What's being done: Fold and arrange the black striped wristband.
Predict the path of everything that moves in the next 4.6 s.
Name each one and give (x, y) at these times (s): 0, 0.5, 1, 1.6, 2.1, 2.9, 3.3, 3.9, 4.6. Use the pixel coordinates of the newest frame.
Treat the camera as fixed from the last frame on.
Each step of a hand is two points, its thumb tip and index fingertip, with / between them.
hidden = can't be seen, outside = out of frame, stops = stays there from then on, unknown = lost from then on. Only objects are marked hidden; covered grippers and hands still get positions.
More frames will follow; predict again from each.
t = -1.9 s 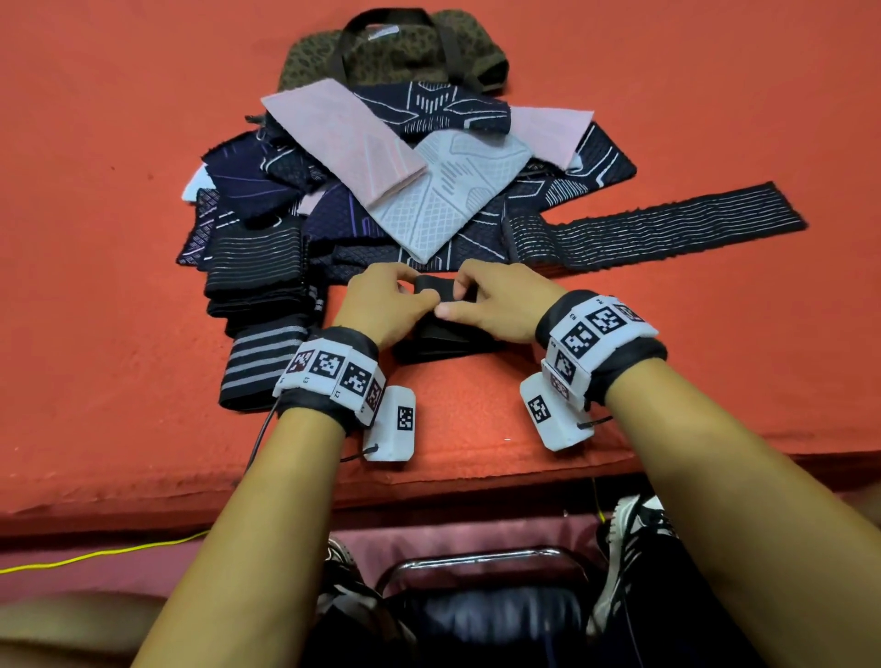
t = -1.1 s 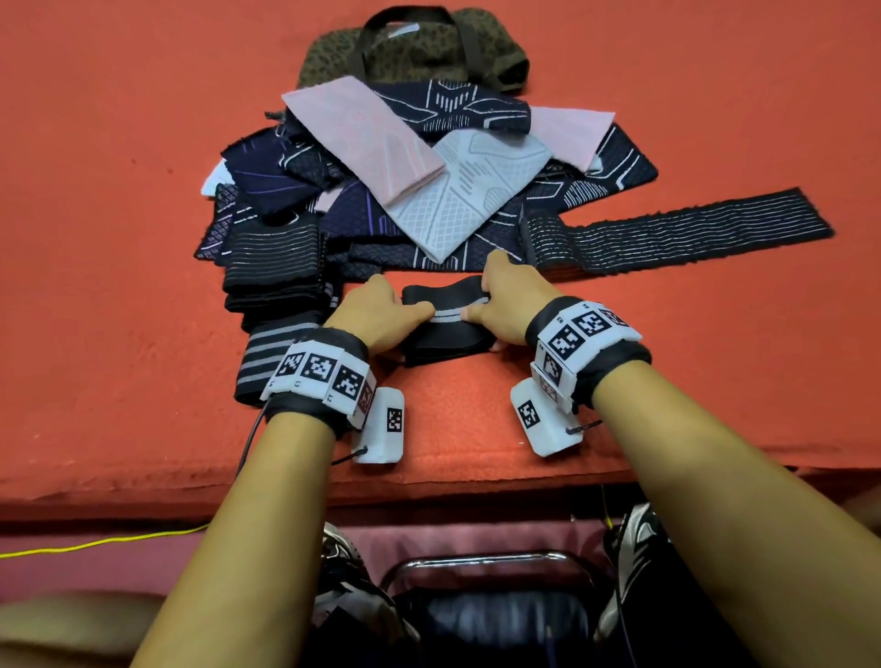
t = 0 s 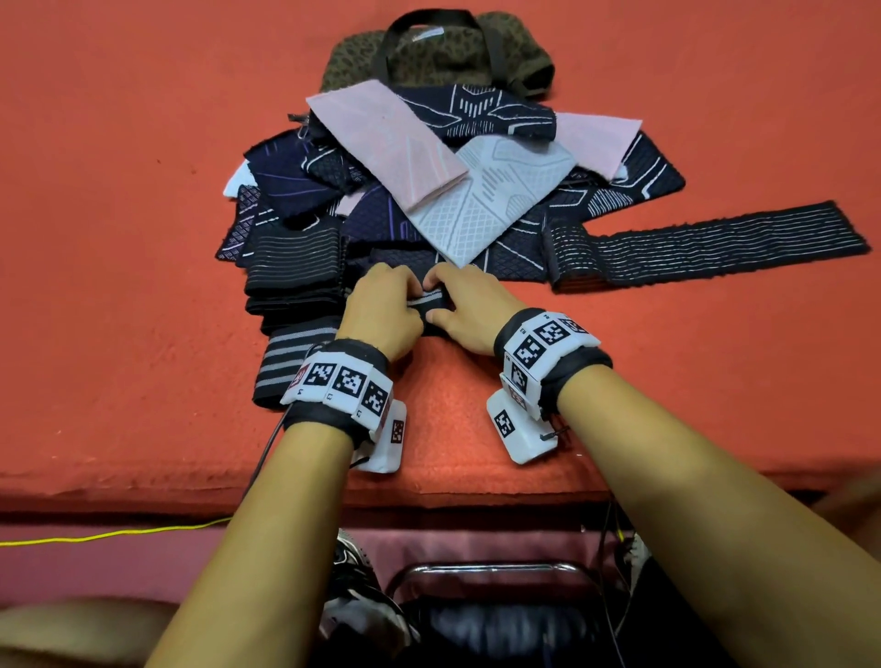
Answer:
black wristband with two gray stripes: (424, 299) (401, 296) stops
black pinstriped wristband: (705, 248) (705, 248) (712, 253) (713, 251) (684, 282) (657, 303) (652, 303) (548, 322) (626, 312)
left hand: (405, 307)/(420, 294) (451, 293)/(468, 293) (493, 311)/(500, 306) (503, 323)/(512, 316) (502, 295)/(507, 300) (497, 327)/(516, 294) (506, 311)/(498, 297) (442, 292)/(429, 299) (501, 284)/(482, 301)
right hand: (428, 312)/(427, 287) (521, 276)/(510, 269) (594, 304)/(583, 248) (581, 297)/(580, 286) (545, 309)/(542, 314) (513, 330)/(525, 346) (518, 329)/(513, 298) (560, 324)/(567, 287) (489, 320)/(500, 300)

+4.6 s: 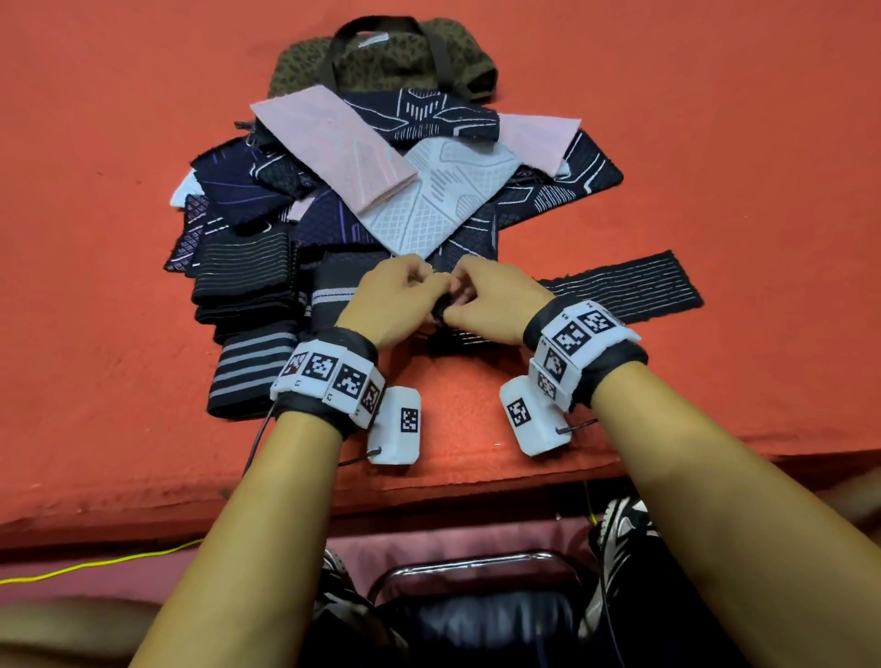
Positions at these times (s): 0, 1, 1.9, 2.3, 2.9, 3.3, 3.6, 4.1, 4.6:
black pinstriped wristband: (567, 296) (502, 315) (491, 313) (497, 314) (505, 305) (510, 312) (512, 310) (511, 312) (470, 324)
left hand: (451, 277)/(435, 294) (478, 310)/(463, 312) (466, 294)/(430, 323) (468, 306)/(452, 324) (459, 291)/(443, 311) (464, 307)/(444, 325) (461, 305)/(441, 322) (456, 311)/(436, 312) (449, 315)/(431, 295)
right hand: (442, 312)/(453, 293) (521, 285)/(512, 274) (549, 289)/(546, 291) (556, 285)/(555, 288) (579, 287)/(576, 293) (583, 285)/(584, 288) (586, 288)/(591, 292) (586, 291)/(596, 290) (484, 322)/(470, 325)

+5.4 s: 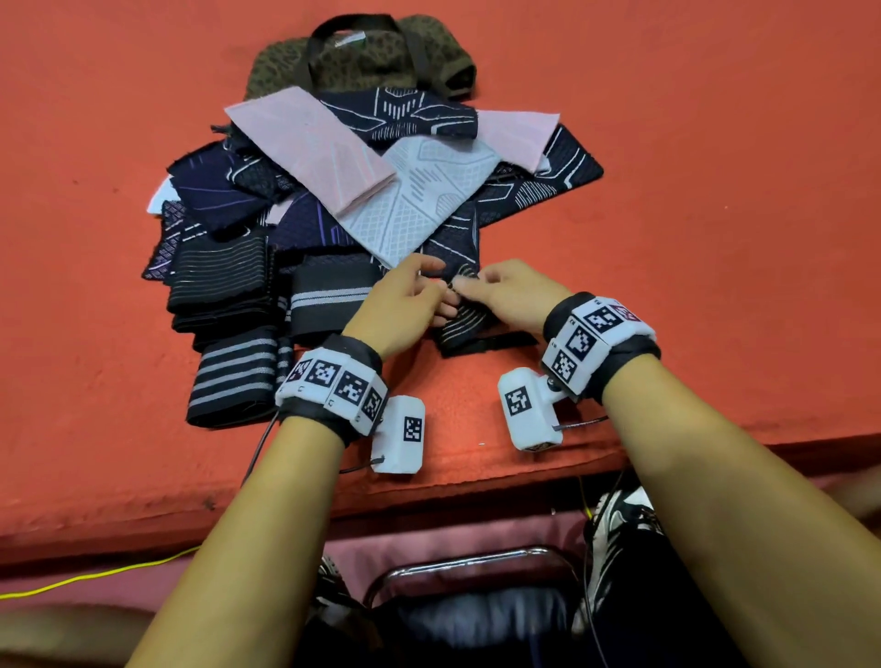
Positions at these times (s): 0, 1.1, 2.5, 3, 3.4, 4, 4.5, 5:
black pinstriped wristband: (468, 320) (490, 312) (335, 272) (341, 279) (340, 279) (337, 271) (356, 265) (325, 269)
left hand: (436, 286)/(444, 269) (476, 317)/(481, 285) (305, 282)/(301, 246) (313, 298)/(315, 268) (337, 312)/(318, 265) (332, 320)/(331, 263) (359, 285)/(353, 265) (371, 275)/(376, 252)
right hand: (448, 276)/(461, 301) (520, 295)/(540, 270) (381, 272)/(364, 248) (366, 299)/(361, 260) (371, 306)/(359, 270) (379, 308)/(360, 271) (418, 264)/(408, 247) (412, 272)/(409, 244)

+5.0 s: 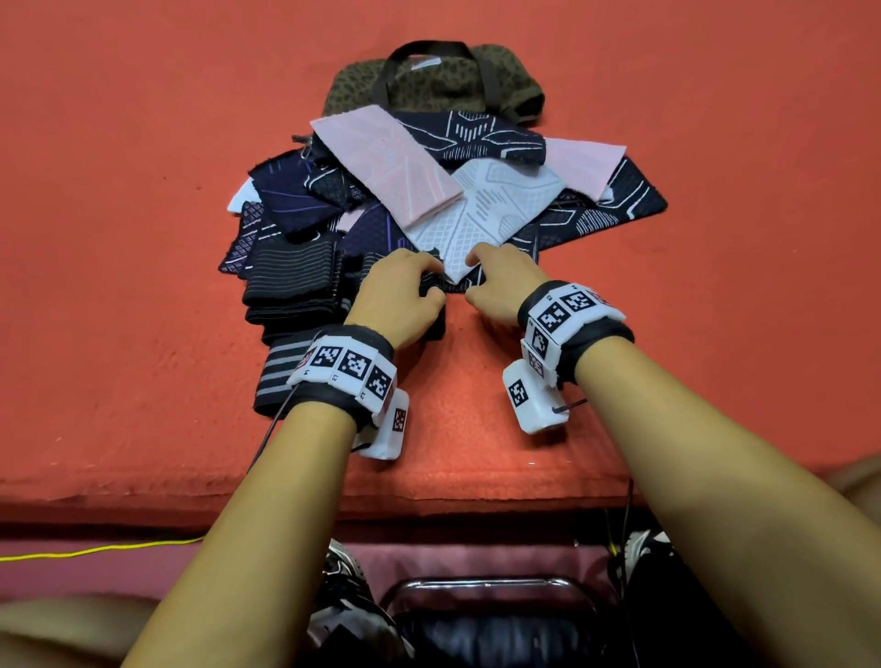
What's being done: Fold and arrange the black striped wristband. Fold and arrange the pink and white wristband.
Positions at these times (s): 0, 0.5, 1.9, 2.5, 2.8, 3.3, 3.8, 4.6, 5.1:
pink wristband sleeve: (387, 165) (387, 165) (389, 161) (436, 201) (454, 225) (500, 260) (522, 274) (529, 311) (517, 326)
left hand: (435, 289)/(440, 267) (437, 253)/(429, 231) (418, 243)/(424, 221) (478, 272)/(503, 261) (495, 308)/(520, 298) (480, 303)/(476, 267) (479, 314)/(486, 298) (470, 313)/(484, 312) (460, 322)/(472, 330)
right hand: (473, 289)/(470, 261) (458, 260)/(461, 234) (462, 265)/(462, 237) (500, 281)/(518, 236) (511, 304)/(513, 290) (571, 306)/(575, 301) (509, 331)/(514, 291) (542, 312)/(540, 306) (527, 322)/(526, 310)

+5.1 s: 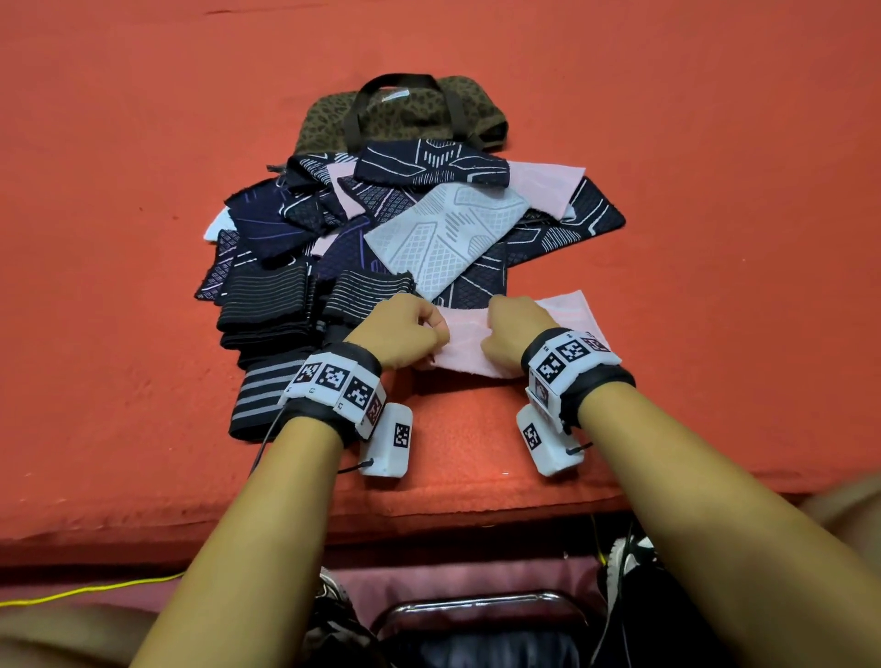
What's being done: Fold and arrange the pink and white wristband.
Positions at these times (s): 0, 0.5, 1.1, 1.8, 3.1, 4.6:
pink wristband sleeve: (489, 337) (508, 339) (518, 327) (542, 330) (561, 305) (600, 292)
left hand: (433, 336)/(445, 344) (502, 318)/(476, 274) (489, 333)/(488, 302) (521, 341)/(516, 295) (538, 350)/(543, 320) (458, 323)/(454, 287)
right hand: (498, 334)/(498, 323) (489, 263)/(501, 319) (550, 317)/(553, 314) (580, 327)/(587, 328) (596, 311)/(601, 273) (485, 315)/(482, 289)

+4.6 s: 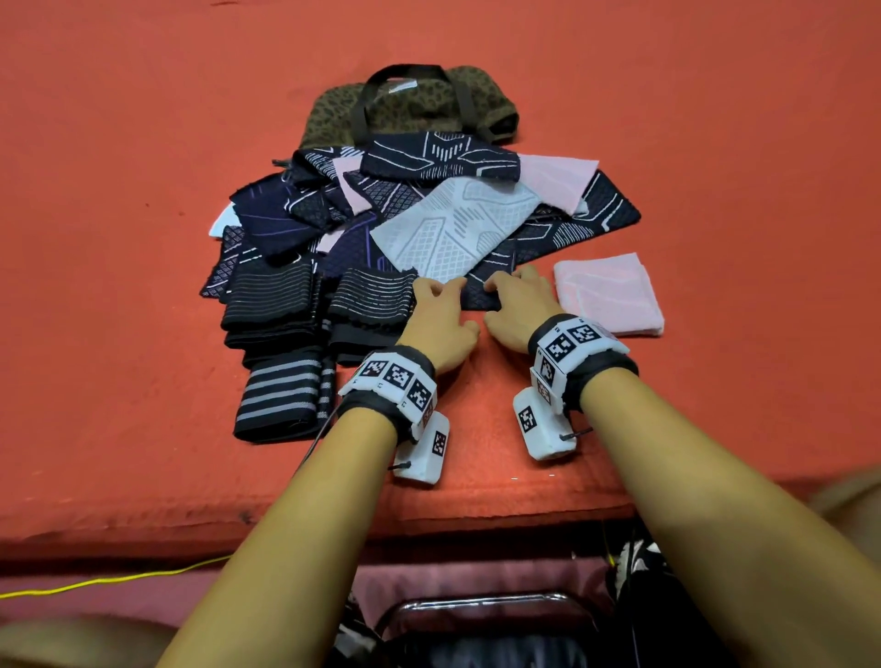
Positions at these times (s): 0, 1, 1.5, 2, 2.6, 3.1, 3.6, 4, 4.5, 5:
white patterned wristband sleeve: (454, 227) (454, 227) (454, 227) (455, 223) (483, 236) (498, 273) (491, 292) (487, 292) (484, 316) (483, 325)
left hand: (466, 323)/(462, 286) (478, 292)/(475, 273) (459, 292)/(458, 260) (449, 278)/(446, 265) (474, 286)/(479, 282) (477, 326)/(482, 331) (466, 360)/(476, 334) (456, 359)/(472, 333) (452, 354)/(473, 355) (448, 360)/(469, 357)
right hand: (494, 315)/(490, 288) (514, 303)/(512, 281) (498, 291)/(505, 262) (496, 294)/(498, 268) (512, 298)/(508, 256) (524, 314)/(523, 305) (511, 332)/(510, 315) (519, 315)/(513, 301) (485, 349)/(498, 345) (512, 334)/(502, 312)

